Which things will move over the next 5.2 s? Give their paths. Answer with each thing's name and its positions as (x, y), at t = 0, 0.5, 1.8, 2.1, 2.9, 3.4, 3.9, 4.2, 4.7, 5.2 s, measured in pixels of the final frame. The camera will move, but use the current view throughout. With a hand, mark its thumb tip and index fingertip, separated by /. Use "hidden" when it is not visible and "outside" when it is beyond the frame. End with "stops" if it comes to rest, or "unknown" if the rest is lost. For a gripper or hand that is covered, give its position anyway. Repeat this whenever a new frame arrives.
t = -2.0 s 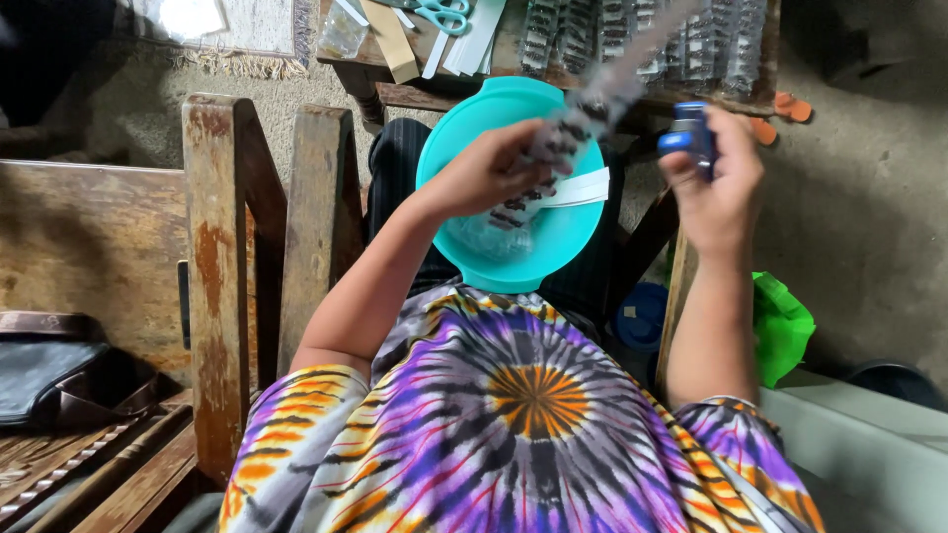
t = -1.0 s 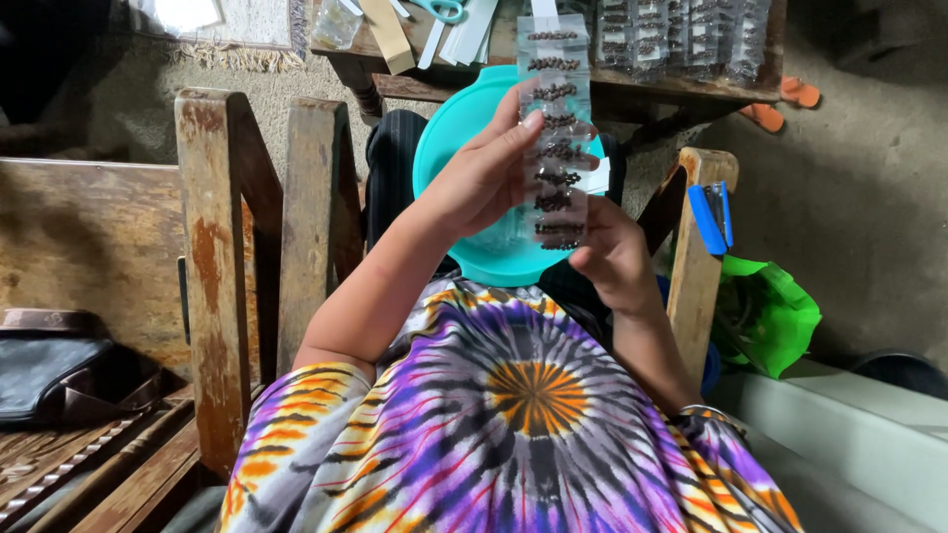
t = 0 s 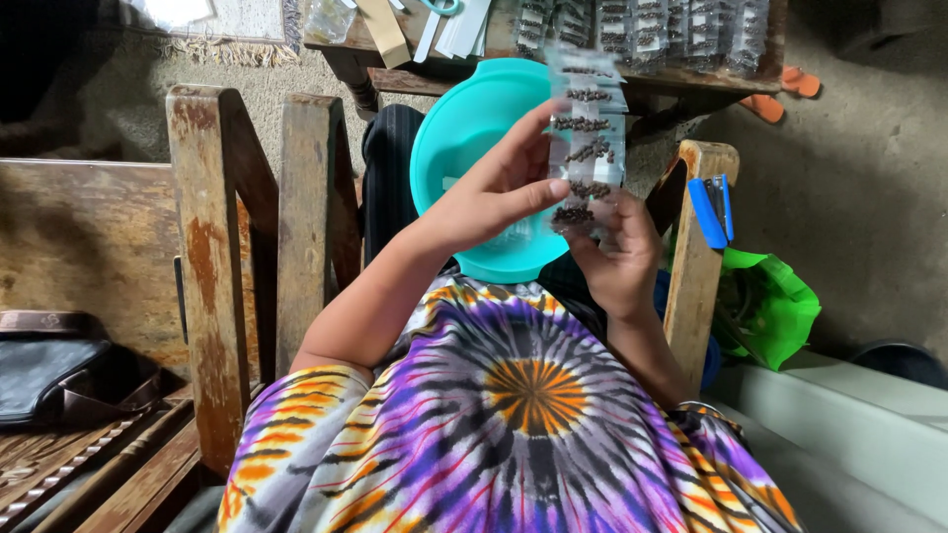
cardboard strip of peppercorn packets: (587, 136) (618, 147) (548, 115) (553, 131) (533, 151) (541, 145) stops
small clear peppercorn packet: hidden hidden hidden hidden hidden hidden hidden (547, 190) (557, 193) (568, 196)
left hand: (572, 193)/(574, 91) (566, 230)/(591, 148) (514, 131)/(521, 91) (523, 226)/(538, 190) (491, 205)/(497, 210) (492, 221)/(494, 209) (526, 199)/(519, 194) (568, 197)/(572, 173) (560, 199)/(569, 142) (562, 201)/(571, 145)
right hand: (565, 228)/(597, 197) (622, 224)/(618, 162) (598, 80)/(603, 81) (596, 87)/(609, 79) (608, 112)/(642, 86) (617, 116)/(655, 92) (524, 220)/(530, 190) (545, 201)/(550, 203) (550, 203)/(560, 198) (566, 195)/(570, 196)

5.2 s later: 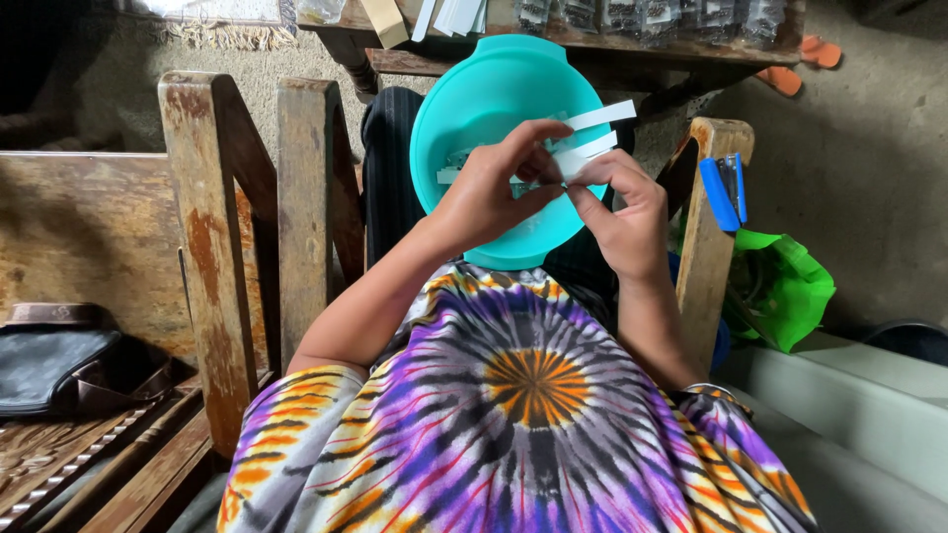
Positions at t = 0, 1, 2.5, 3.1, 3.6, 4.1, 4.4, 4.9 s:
small clear peppercorn packet: (566, 185) (574, 191) (567, 193) (564, 201) (557, 205) (554, 208) (555, 208) (560, 197)
left hand: (560, 190)/(569, 132) (565, 195)/(551, 158) (553, 179)/(563, 180) (552, 188)/(563, 168) (554, 186)/(557, 184) (553, 192)/(557, 193) (553, 191)/(558, 194) (542, 184)/(545, 185)
right hand: (564, 185)/(568, 185) (585, 169)/(628, 174) (584, 190)/(589, 193) (584, 196)/(595, 186) (576, 198)/(588, 187) (561, 191)/(562, 184) (569, 190)/(566, 195) (616, 187)/(603, 175)

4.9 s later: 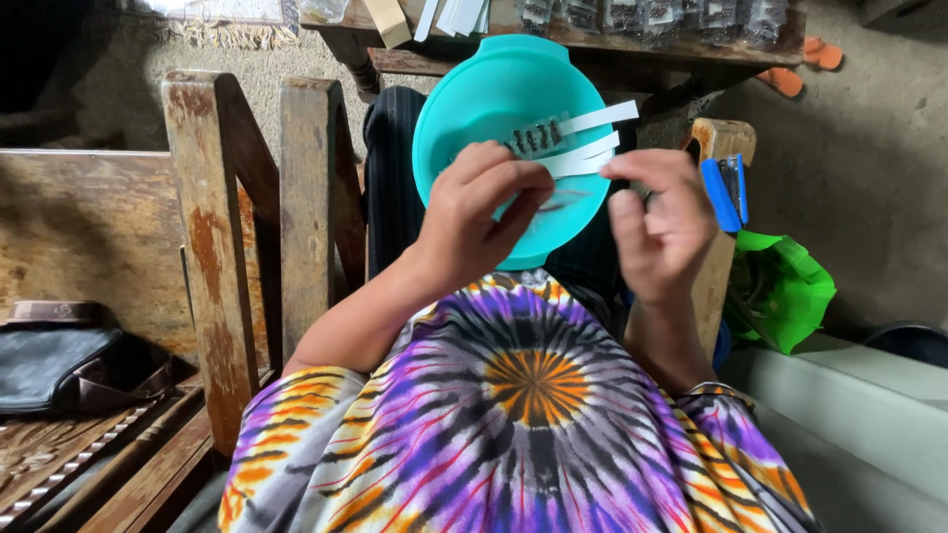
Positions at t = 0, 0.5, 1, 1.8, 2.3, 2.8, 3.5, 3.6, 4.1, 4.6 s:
left hand: (546, 182)/(550, 183) (552, 190)/(557, 195) (550, 191)/(542, 198) (551, 195)/(582, 190) (539, 194)/(563, 190) (549, 189)/(558, 182) (542, 179)/(549, 179) (548, 184)/(544, 186) (547, 194)/(546, 180) (553, 199)/(552, 191)
right hand: (621, 186)/(607, 174) (575, 193)/(575, 195) (563, 194)/(564, 203) (593, 187)/(591, 192) (594, 194)/(598, 175) (583, 194)/(582, 190) (576, 183)/(581, 174) (576, 187)/(579, 181) (574, 196)/(573, 190) (566, 197)/(562, 189)

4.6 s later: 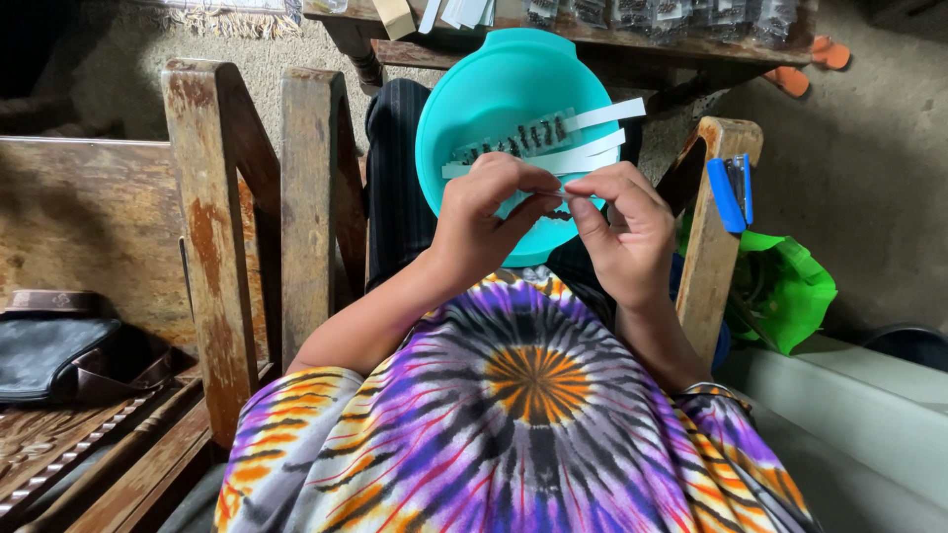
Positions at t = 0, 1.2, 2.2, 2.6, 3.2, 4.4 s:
cardboard strip of peppercorn packets: (544, 133) (544, 133) (544, 133) (544, 133) (544, 133) (553, 100)
small clear peppercorn packet: (558, 207) (549, 199) (567, 203) (577, 181) (626, 118) (635, 98)
left hand: (559, 196)/(558, 189) (544, 190)/(541, 201) (560, 193)/(557, 195) (569, 176)/(556, 177) (573, 153)/(573, 113) (555, 102)/(560, 92)
right hand: (572, 194)/(568, 186) (553, 187)/(551, 192) (580, 192)/(576, 195) (611, 181)/(604, 164) (657, 112)/(652, 115) (670, 69)/(671, 82)

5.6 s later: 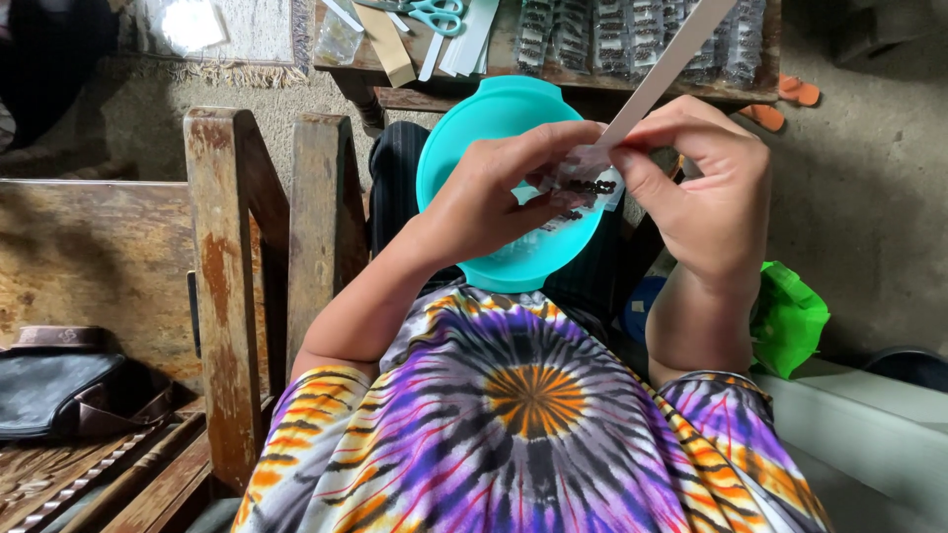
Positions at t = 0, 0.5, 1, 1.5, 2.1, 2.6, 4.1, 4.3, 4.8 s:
blue stapler: hidden hidden hidden hidden hidden hidden (729, 159) (711, 151) (622, 162)
cardboard strip of peppercorn packets: (582, 169) (580, 165) (575, 168) (572, 169) (566, 169) (569, 165) (574, 139) (580, 140) (593, 132)
small clear peppercorn packet: (591, 179) (587, 172) (579, 169) (576, 172) (569, 174) (573, 168) (580, 147) (586, 152) hidden
left hand: (583, 202)/(598, 132) (579, 199)/(595, 131) (562, 154)/(583, 135) (550, 155)/(581, 136) (570, 146)/(576, 138) (578, 140)/(571, 140) (573, 117)/(574, 119) (582, 122)/(585, 120) (579, 130)/(584, 131)
right hand: (613, 140)/(620, 142) (609, 135)/(614, 143) (599, 135)/(602, 140) (597, 140)/(603, 139) (585, 141)/(588, 139) (590, 133)/(591, 136) (711, 161)/(741, 130) (687, 177)/(706, 108) (579, 184)/(613, 130)

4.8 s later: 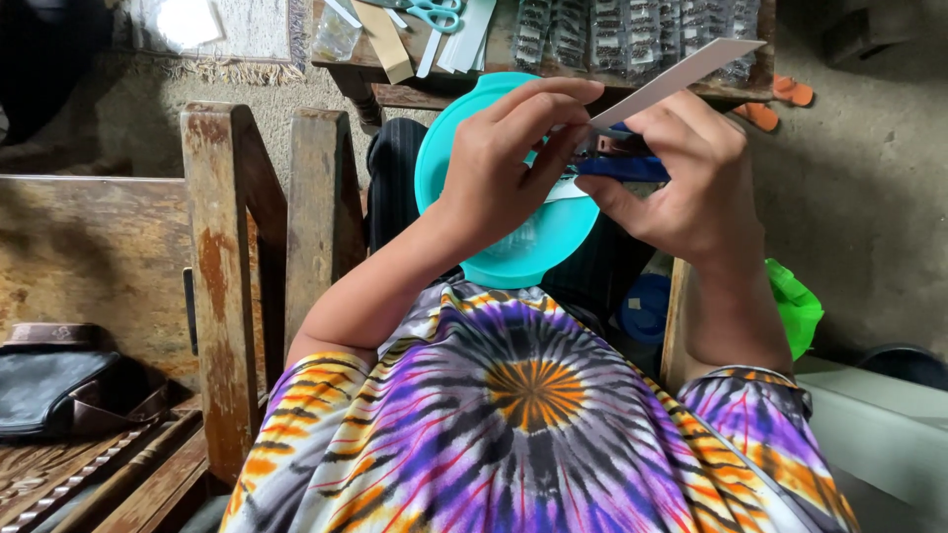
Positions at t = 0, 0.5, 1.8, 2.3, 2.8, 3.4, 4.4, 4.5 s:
blue stapler: (622, 157) (617, 160) (712, 164) (700, 207) (698, 221) stops
cardboard strip of peppercorn packets: (592, 127) (592, 133) (544, 137) (524, 135) (531, 141) (532, 130) (544, 148) (546, 150)
left hand: (580, 125)/(584, 126) (579, 133)/(583, 134) (529, 185)/(539, 102) (520, 149)/(506, 68) (518, 142)/(513, 73) (505, 134)/(514, 80) (502, 133)/(545, 95) (502, 132)/(545, 97)
right hand: (579, 179)/(613, 126) (577, 177)/(604, 137) (687, 163)/(725, 142) (676, 204)/(719, 187) (635, 216)/(625, 176) (553, 233)/(564, 166) (536, 255)/(541, 195) (534, 255)/(543, 193)

